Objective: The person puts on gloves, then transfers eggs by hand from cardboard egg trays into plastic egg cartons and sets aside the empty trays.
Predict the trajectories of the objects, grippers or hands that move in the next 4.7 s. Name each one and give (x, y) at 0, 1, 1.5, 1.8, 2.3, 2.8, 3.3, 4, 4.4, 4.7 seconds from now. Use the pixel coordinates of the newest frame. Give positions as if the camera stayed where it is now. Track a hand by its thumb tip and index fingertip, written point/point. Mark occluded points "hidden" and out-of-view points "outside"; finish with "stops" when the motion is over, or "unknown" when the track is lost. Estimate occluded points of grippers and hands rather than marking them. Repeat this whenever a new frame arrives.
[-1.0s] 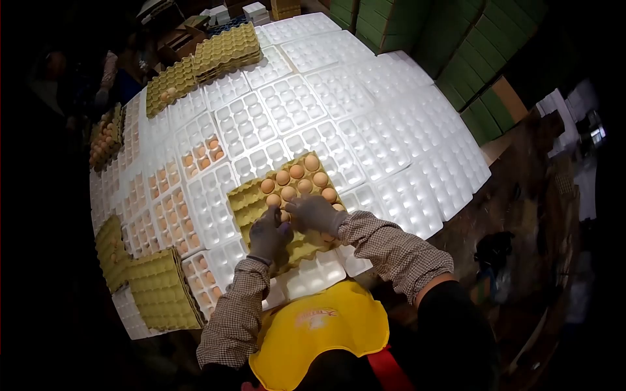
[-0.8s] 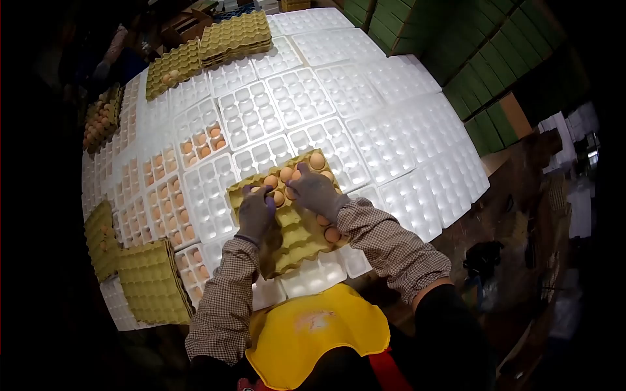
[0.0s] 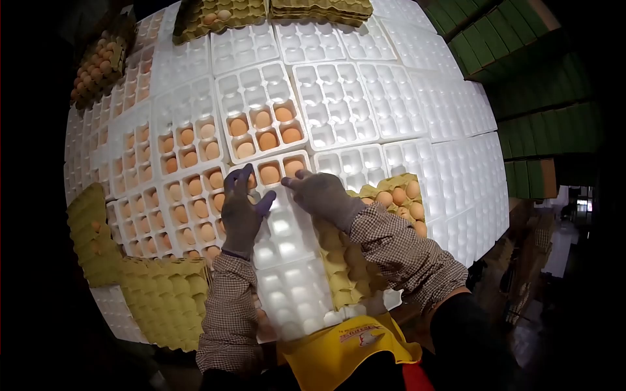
third handful of brown eggs: hidden (366, 211) (369, 210) (371, 210) (388, 226) (401, 238) (402, 252) (289, 294) (264, 237) (266, 239)
fourth handful of brown eggs: hidden (451, 249) (430, 239) (423, 238) (442, 271) (449, 274) (447, 277) (378, 281) (281, 228) (288, 230)
left hand: (271, 194)/(248, 167) (372, 223)/(367, 201) (376, 219)/(379, 207) (388, 223)/(384, 213) (412, 273)/(414, 269) (414, 261)/(412, 250) (420, 270)/(410, 256) (292, 309)/(289, 293) (265, 259)/(263, 238) (246, 245)/(241, 233)
right hand: (295, 192)/(289, 183) (448, 255)/(445, 247) (430, 259)/(431, 246) (424, 257)/(427, 244) (454, 274)/(449, 262) (460, 280)/(457, 266) (458, 283)/(454, 268) (383, 300)/(379, 276) (292, 245)/(279, 235) (275, 222)/(274, 215)

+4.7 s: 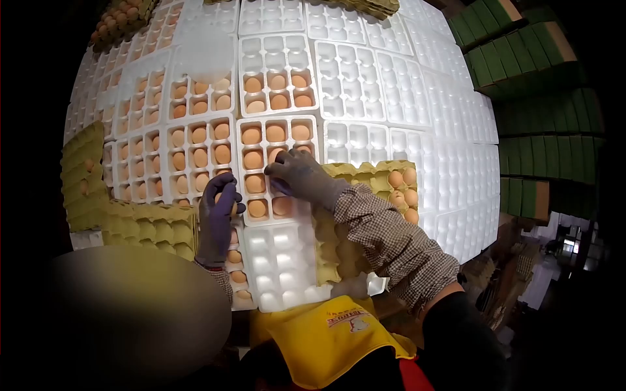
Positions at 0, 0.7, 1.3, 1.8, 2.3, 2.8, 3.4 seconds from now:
yellow-green cardboard egg tray: (360, 227) (359, 218) (351, 218) (351, 218) (351, 218) (351, 218) (361, 207)
fifth handful of brown eggs: (396, 191) (396, 191) (399, 204) (397, 178) (337, 96) (339, 101) (339, 101)
sixth handful of brown eggs: (411, 197) (411, 197) (451, 210) (433, 177) (396, 106) (398, 114) (401, 125)
left hand: (242, 195)/(239, 183) (301, 216)/(297, 197) (413, 217)/(410, 208) (414, 194)/(411, 178) (350, 122)/(348, 102) (389, 88)/(386, 76) (329, 255)/(311, 236)
right hand: (274, 179)/(275, 171) (448, 202)/(442, 190) (453, 207)/(446, 201) (428, 185)/(426, 168) (387, 127)/(386, 107) (409, 86)/(405, 76) (432, 223)/(430, 221)

